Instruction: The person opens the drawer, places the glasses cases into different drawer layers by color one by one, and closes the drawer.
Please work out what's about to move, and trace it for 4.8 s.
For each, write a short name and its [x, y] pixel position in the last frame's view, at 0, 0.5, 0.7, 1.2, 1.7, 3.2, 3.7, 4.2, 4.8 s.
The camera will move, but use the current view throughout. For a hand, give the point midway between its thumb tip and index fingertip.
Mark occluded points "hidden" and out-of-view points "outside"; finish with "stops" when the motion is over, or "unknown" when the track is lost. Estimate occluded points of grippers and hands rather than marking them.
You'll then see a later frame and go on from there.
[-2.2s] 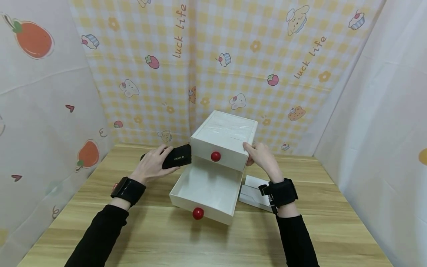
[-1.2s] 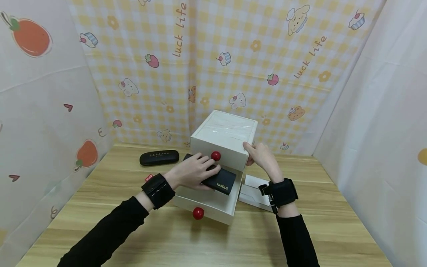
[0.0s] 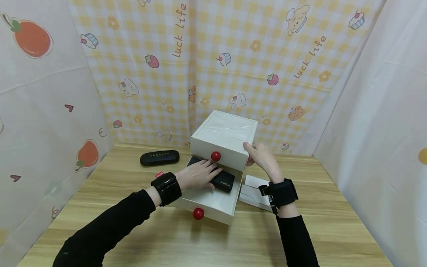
left hand: [216, 180] [211, 177] [211, 176] [210, 177] [201, 167] [164, 158] [162, 161] [161, 163] [162, 158]

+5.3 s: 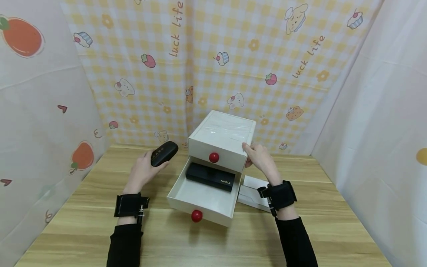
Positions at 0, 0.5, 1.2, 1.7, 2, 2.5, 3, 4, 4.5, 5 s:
black oval glasses case: [163, 154] [171, 157] [192, 173] [206, 183] [208, 192] [207, 193] stops
left hand: [157, 157] [166, 158] [191, 174] [206, 186] [209, 194] [210, 196] [209, 194] [200, 208] [198, 217] [198, 206]

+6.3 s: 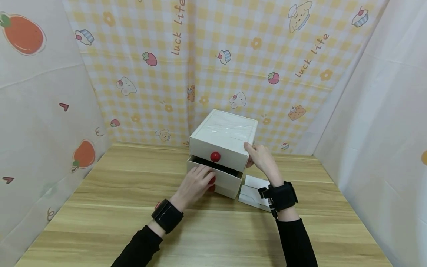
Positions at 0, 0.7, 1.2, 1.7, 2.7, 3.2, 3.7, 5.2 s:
left hand: [211, 179] [213, 172] [213, 174] [213, 171] [193, 144] [192, 144] [193, 144] [195, 140]
right hand: [243, 153] [243, 152] [243, 152] [244, 152] [244, 153] [244, 152] [233, 174] [208, 193]

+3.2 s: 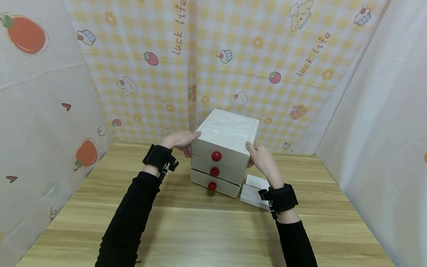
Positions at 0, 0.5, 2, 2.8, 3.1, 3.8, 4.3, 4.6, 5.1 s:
white drawer with red knob: [215, 185] [215, 185] [214, 183] [214, 183] [213, 184] [212, 187] [210, 190] [210, 190] [207, 196]
right hand: [245, 151] [234, 173] [209, 192] [209, 191] [207, 193] [206, 200] [203, 206] [201, 207] [195, 219]

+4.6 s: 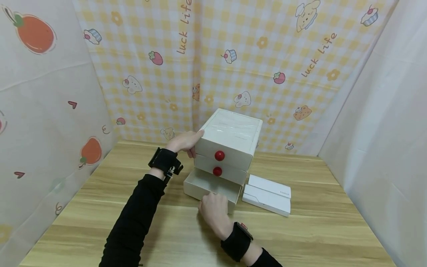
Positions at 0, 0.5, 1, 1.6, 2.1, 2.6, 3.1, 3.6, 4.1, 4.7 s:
white drawer with red knob: [213, 189] [209, 195] [208, 198] stops
right hand: [204, 206] [198, 218] [196, 225] [209, 218] [248, 201] [248, 201] [248, 199] [249, 203] [251, 205] [246, 208]

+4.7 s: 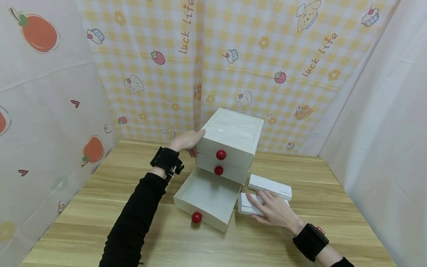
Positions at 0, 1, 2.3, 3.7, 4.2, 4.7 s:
white rectangular glasses case: [264, 205] [233, 195] [212, 190] [217, 182] stops
right hand: [247, 206] [214, 194] [194, 192] [218, 188] [237, 188] [261, 179]

